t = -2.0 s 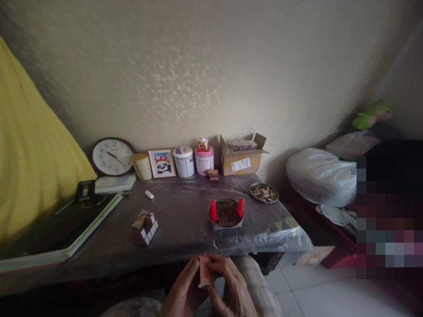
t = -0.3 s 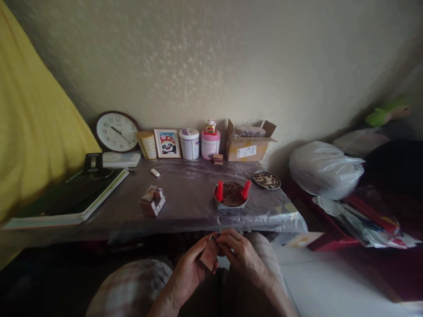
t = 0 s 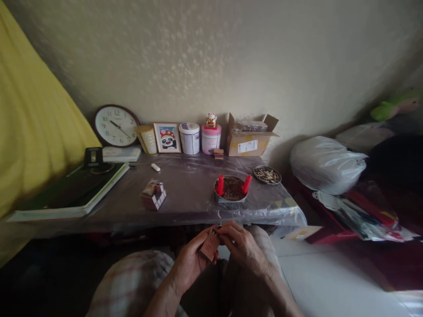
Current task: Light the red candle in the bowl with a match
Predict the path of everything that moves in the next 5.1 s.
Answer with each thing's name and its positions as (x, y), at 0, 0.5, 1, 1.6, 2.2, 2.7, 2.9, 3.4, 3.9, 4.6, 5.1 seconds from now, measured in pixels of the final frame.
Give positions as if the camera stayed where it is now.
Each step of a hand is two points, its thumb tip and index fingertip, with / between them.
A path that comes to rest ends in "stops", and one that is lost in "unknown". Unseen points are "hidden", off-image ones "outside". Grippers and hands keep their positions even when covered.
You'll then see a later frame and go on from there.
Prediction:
small brown matchbox: (210, 246) (212, 248) (217, 251) (217, 251) (218, 251) (220, 248) (222, 246) (225, 244) (229, 242) (226, 235) (228, 237)
wooden match: hidden hidden hidden hidden hidden hidden (231, 233) (231, 232) (238, 226) hidden hidden
left hand: (207, 233)/(216, 229) (209, 236)/(217, 227) (212, 258)/(220, 230) (213, 261)/(222, 233) (215, 260)/(223, 233) (218, 260)/(223, 232) (219, 258)/(222, 230) (225, 255)/(226, 227) (227, 255)/(227, 226) (228, 245)/(224, 220) (230, 247)/(227, 222)
right hand: (223, 235)/(216, 239) (221, 237)/(215, 241) (225, 238)/(221, 245) (225, 241)/(222, 246) (227, 240)/(225, 247) unknown

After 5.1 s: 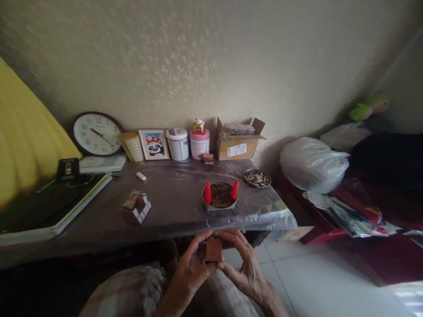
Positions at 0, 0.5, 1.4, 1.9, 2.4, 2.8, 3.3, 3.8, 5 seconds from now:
small brown matchbox: (213, 250) (214, 249) (218, 236) (220, 236) (220, 239) (221, 239) (220, 241) (207, 223) (180, 199)
wooden match: hidden hidden (229, 234) (229, 235) (228, 238) (228, 237) (243, 244) (261, 206) (247, 185)
left hand: (215, 261)/(213, 233) (215, 259)/(216, 237) (210, 242)/(214, 231) (214, 241)/(217, 233) (215, 242)/(218, 233) (214, 243)/(217, 235) (216, 241)/(217, 236) (200, 226)/(202, 221) (175, 200)/(177, 197)
right hand: (219, 267)/(218, 237) (219, 264)/(219, 241) (240, 237)/(236, 236) (238, 242)/(234, 241) (235, 243)/(230, 243) (237, 243)/(233, 243) (245, 249)/(239, 248) (269, 210)/(266, 211) (255, 186)/(253, 188)

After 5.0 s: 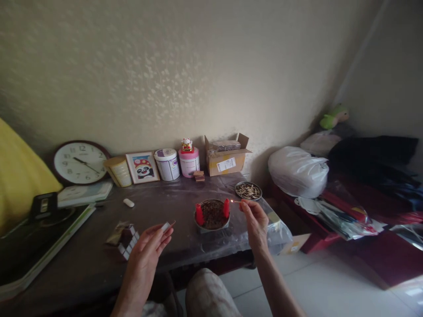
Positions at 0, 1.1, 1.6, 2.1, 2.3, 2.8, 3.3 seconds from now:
wooden match: (236, 202) (231, 200) (231, 199) (231, 199) (231, 199) (249, 195) (260, 197)
right hand: (243, 203)/(242, 204) (237, 201)/(237, 203) (237, 201)/(237, 202) (237, 201)/(237, 202) (237, 201)/(237, 202) (257, 196)/(257, 198) (262, 196)/(262, 196)

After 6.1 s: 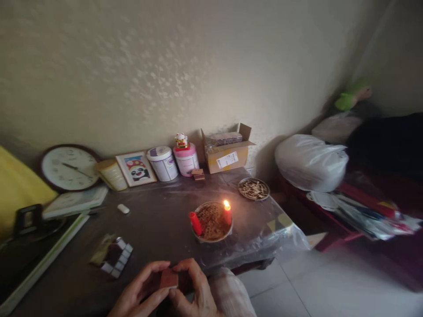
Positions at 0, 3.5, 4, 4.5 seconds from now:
small brown matchbox: (169, 280) hidden (194, 287) outside

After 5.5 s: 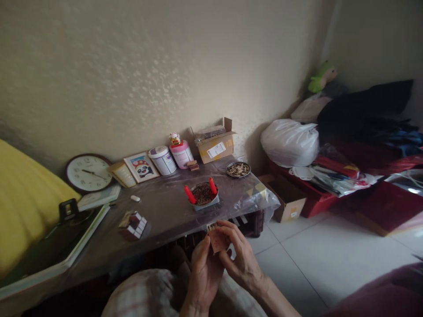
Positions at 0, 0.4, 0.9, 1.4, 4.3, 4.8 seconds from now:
small brown matchbox: (217, 239) (215, 245) (220, 253) (220, 254) hidden (210, 240)
left hand: (208, 236)/(217, 230) (208, 241)/(214, 237) (214, 244)/(220, 244) (214, 245)/(220, 241) unknown
right hand: (221, 247)/(215, 232) (225, 233)/(220, 232) (224, 239)/(222, 244) (227, 239)/(230, 245) (225, 230)/(231, 232) (227, 226)/(229, 223)

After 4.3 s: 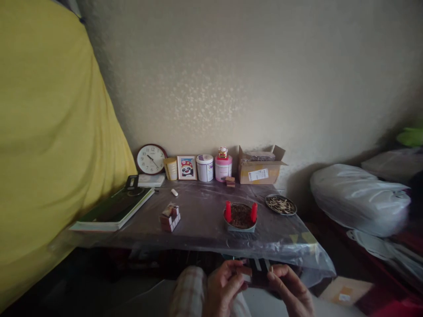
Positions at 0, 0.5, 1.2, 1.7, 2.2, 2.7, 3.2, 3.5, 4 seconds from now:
small brown matchbox: hidden (246, 275) (249, 275) (247, 272) (255, 269) (257, 269) (256, 261) (255, 257) (254, 258)
wooden match: (271, 269) (269, 266) (260, 267) (253, 268) (260, 264) (262, 265) (264, 259) (283, 260) (285, 245)
right hand: (268, 274)/(273, 280) (268, 270)/(268, 267) unknown

